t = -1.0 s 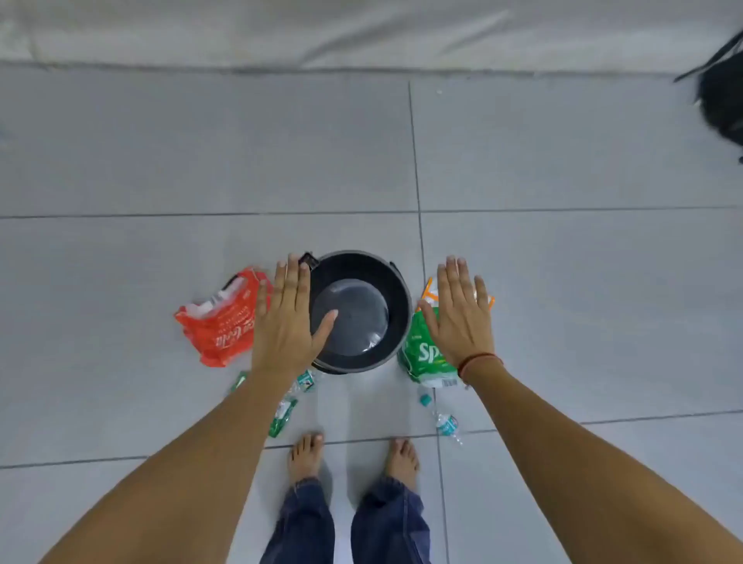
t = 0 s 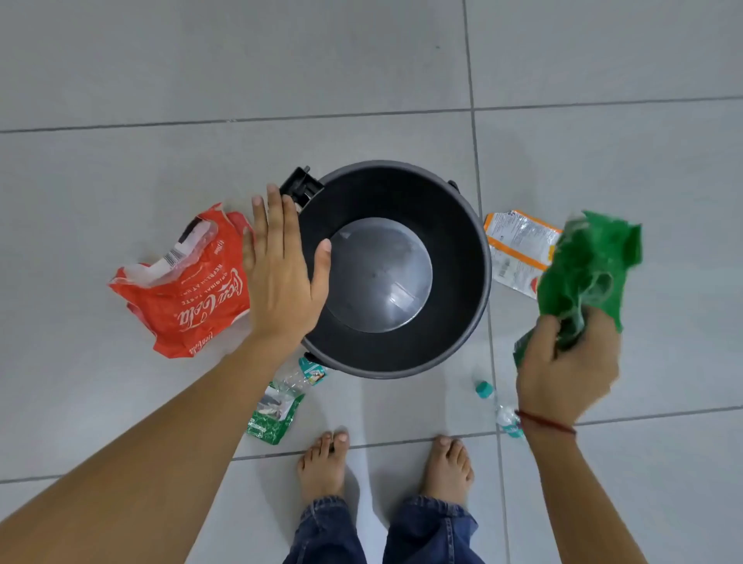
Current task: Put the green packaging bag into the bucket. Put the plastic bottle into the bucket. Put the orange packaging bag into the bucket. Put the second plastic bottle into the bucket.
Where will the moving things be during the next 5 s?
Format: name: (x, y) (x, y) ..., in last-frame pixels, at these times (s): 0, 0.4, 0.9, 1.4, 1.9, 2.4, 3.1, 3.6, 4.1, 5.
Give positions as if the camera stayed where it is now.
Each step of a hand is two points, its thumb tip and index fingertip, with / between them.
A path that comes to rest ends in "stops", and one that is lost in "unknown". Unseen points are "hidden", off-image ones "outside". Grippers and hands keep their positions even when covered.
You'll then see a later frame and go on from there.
large green Sprite packaging bag: (584, 283) (439, 261) (395, 280) stops
clear plastic bottle with teal cap: (503, 414) (503, 414) (503, 414) (490, 404) (432, 220) (384, 264) (384, 264) hidden hidden hidden
orange and silver packaging bag: (522, 251) (522, 251) (522, 251) (522, 251) (522, 251) (522, 251) (463, 223) (379, 259) (364, 298) (364, 298)
clear plastic bottle with teal cap: (300, 377) (300, 377) (300, 377) (300, 377) (300, 377) (300, 377) (300, 377) (300, 377) (300, 377) (368, 244)
left hand: (324, 237)/(285, 196) (319, 231)/(285, 193) (342, 245)/(302, 194) (343, 243)/(303, 193) (336, 240)/(302, 191) (336, 241)/(301, 194) (332, 237)/(304, 190) (325, 240)/(302, 193) (327, 358)/(283, 334) (367, 332)/(348, 340)
right hand: (559, 317)/(560, 318) (369, 287)/(376, 275) (384, 263)/(395, 240) (473, 411)/(497, 387) (403, 218)/(444, 197) (483, 290)/(520, 247) (458, 251)/(469, 243) (335, 286)/(354, 246) (427, 244)/(474, 194) (436, 239)/(472, 193)

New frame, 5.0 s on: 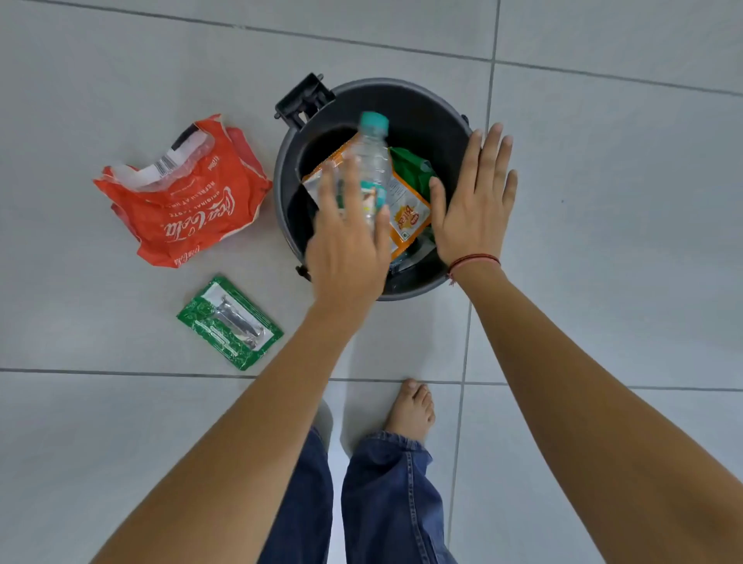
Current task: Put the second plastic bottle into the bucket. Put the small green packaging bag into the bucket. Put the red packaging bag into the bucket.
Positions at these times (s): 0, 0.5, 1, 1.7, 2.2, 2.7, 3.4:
clear plastic bottle with teal cap: (369, 174) (391, 205) (391, 205) (391, 205) (391, 205) (391, 205) hidden
small green and silver packaging bag: (230, 322) (230, 322) (218, 320) (348, 186) (348, 194) (348, 194) hidden
red Coca-Cola packaging bag: (186, 194) (186, 194) (186, 194) (186, 194) (186, 194) (257, 199) (356, 206)
left hand: (357, 261)/(336, 272) (261, 265)/(215, 253) (243, 341)/(210, 333) (379, 219)/(374, 182) (249, 245)/(205, 196) unknown

